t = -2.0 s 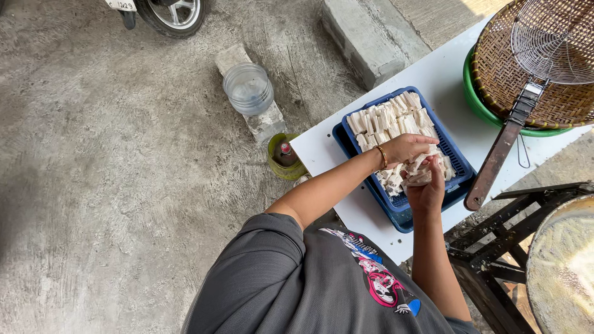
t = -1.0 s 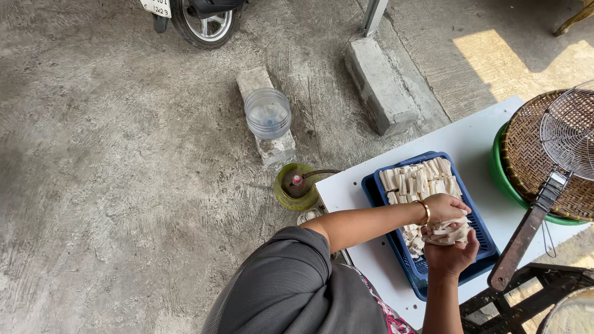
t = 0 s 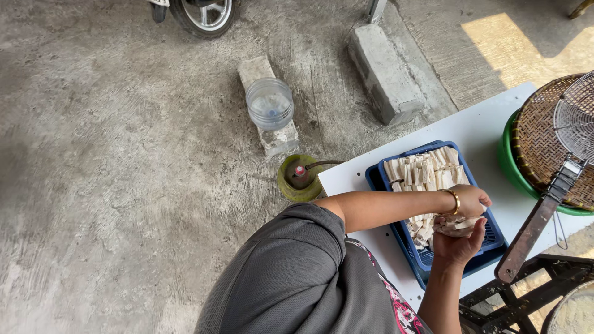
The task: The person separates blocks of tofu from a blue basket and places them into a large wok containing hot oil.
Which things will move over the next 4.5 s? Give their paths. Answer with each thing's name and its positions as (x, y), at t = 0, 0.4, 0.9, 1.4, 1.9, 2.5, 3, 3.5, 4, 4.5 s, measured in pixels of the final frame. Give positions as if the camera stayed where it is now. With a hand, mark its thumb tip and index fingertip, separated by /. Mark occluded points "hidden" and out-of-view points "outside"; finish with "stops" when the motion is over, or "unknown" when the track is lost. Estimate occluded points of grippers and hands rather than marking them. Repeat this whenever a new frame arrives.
handful of white tofu strips: (457, 224) (462, 222) (463, 213) (471, 200) (510, 239) hidden hidden hidden hidden hidden
left hand: (478, 211)/(490, 204) (482, 217)/(495, 210) (491, 199)/(487, 194) (468, 180)/(473, 172) (521, 224)/(538, 215) (356, 187)/(359, 175) (361, 176)/(364, 165) (403, 171)/(422, 186) (377, 154)/(412, 172) (380, 153)/(408, 161)
right hand: (487, 221)/(474, 202) (490, 220)/(473, 197) (493, 216)/(478, 191) (508, 208)/(488, 179) (546, 250)/(529, 223) (528, 326)/outside (542, 219)/(563, 207) (387, 151)/(391, 141) (382, 153)/(387, 139) (384, 155)/(385, 140)

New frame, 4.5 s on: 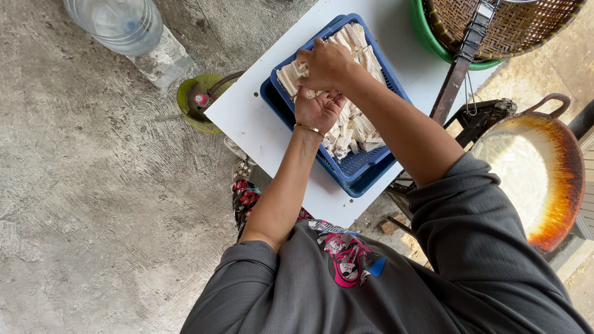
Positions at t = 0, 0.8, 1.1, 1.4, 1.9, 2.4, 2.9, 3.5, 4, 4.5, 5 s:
handful of white tofu strips: (308, 82) (346, 105) (361, 110) (370, 107) (366, 104) (362, 98) (370, 96) (372, 91) (373, 98) stops
left hand: (300, 77)/(338, 75) (331, 90)/(350, 91) (364, 93)/(371, 98) (381, 90)/(388, 93) (381, 93)/(381, 94) (374, 97)/(367, 92) (377, 91)/(377, 85) (378, 87)/(384, 79) (382, 91)/(381, 90) (385, 90)/(381, 85) (379, 85)/(382, 84)
right hand: (302, 85)/(300, 60) (339, 131)/(349, 114) (385, 103)/(376, 94) (399, 98)/(387, 86) (387, 103)/(392, 86) (382, 105)/(385, 90) (391, 94)/(396, 77) (390, 96)/(390, 86) (388, 99)/(388, 91) (392, 98)/(389, 92) (394, 100)/(391, 91)

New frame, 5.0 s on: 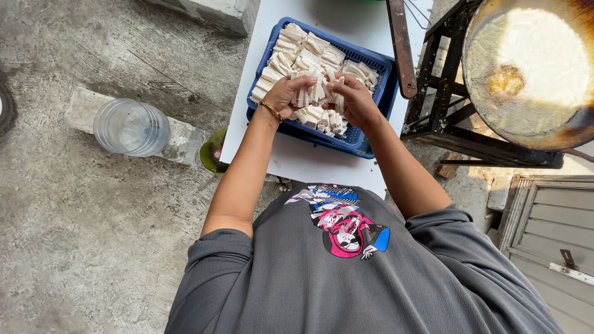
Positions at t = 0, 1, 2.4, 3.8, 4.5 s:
handful of white tofu strips: (317, 90) (335, 93) (355, 126) (421, 172) (333, 92)
left hand: (313, 80)/(317, 77) (337, 79)/(335, 74) (354, 117)/(351, 106) (413, 166)/(421, 156) (333, 87)/(328, 80)
right hand: (332, 82)/(329, 76) (350, 84)/(339, 80) (372, 127)/(358, 111) unknown

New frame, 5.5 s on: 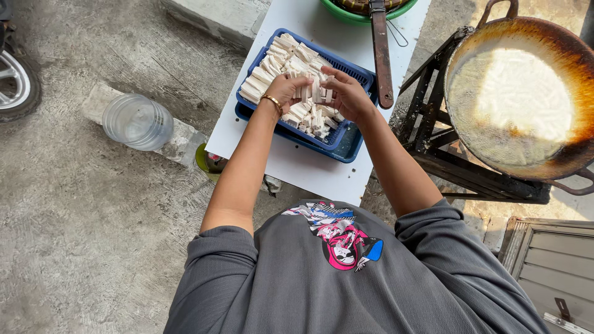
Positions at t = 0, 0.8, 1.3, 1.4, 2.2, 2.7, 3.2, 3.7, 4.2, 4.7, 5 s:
handful of white tofu strips: (314, 90) (313, 90) (312, 88) (314, 89) (320, 93) (317, 93) (322, 93) (323, 90) (326, 89) (319, 90) (319, 89)
left hand: (310, 79)/(307, 77) (315, 76)/(311, 75) (316, 90)/(312, 74) (318, 91)/(312, 74) (318, 96)/(311, 77) (311, 83)/(312, 74) (318, 83)/(319, 80) (316, 72)/(320, 67) (311, 71)/(311, 67) (312, 71)/(316, 65) (313, 70)/(319, 69)

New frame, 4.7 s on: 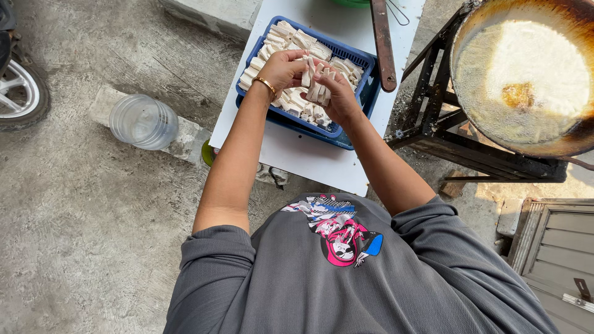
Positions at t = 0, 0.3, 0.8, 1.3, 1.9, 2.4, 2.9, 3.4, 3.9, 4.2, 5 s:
handful of white tofu strips: (317, 82) (317, 81) (317, 77) (327, 84) (504, 158) hidden hidden hidden hidden hidden hidden
small stack of white tofu strips: hidden hidden hidden hidden hidden hidden hidden hidden (295, 101) (297, 101) (320, 111)
left hand: (309, 63)/(313, 55) (310, 62)/(317, 60) (315, 57)/(316, 51) (331, 58)/(330, 45) (374, 154)/(370, 128) (427, 248)/(412, 219) unknown
right hand: (316, 74)/(312, 60) (319, 68)/(313, 61) (319, 64)/(312, 59) (337, 67)/(322, 59) (508, 143)/(504, 144) (592, 91)/outside (293, 99)/(286, 86) (278, 100)/(267, 101) (284, 108)/(275, 94) (287, 108)/(277, 96) (313, 104)/(306, 96)

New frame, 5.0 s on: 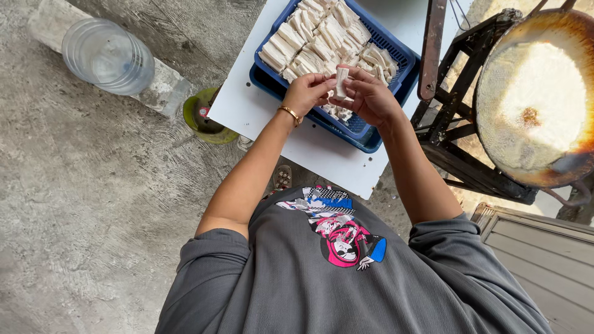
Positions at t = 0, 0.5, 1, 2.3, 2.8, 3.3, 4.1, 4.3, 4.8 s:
small stack of white tofu strips: (341, 83) (345, 82) (356, 80) (512, 147) hidden hidden hidden hidden hidden
clump of white tofu strips: hidden hidden hidden hidden hidden (281, 65) (302, 72) (307, 69) (313, 72)
left hand: (331, 83)/(330, 82) (344, 83)/(342, 78) (356, 76)/(362, 76) (253, 199)/(251, 189) (293, 135)/(296, 120) (314, 82)/(311, 62) (304, 77)/(324, 69) (302, 76)/(330, 67) (303, 76)/(334, 69)
right hand: (349, 79)/(340, 66) (357, 81)/(351, 67) (379, 84)/(368, 66) (568, 119)/(576, 118) (300, 55)/(284, 44) (292, 62)/(271, 60) (303, 73)/(293, 60) (303, 74)/(296, 59) (305, 78)/(303, 63)

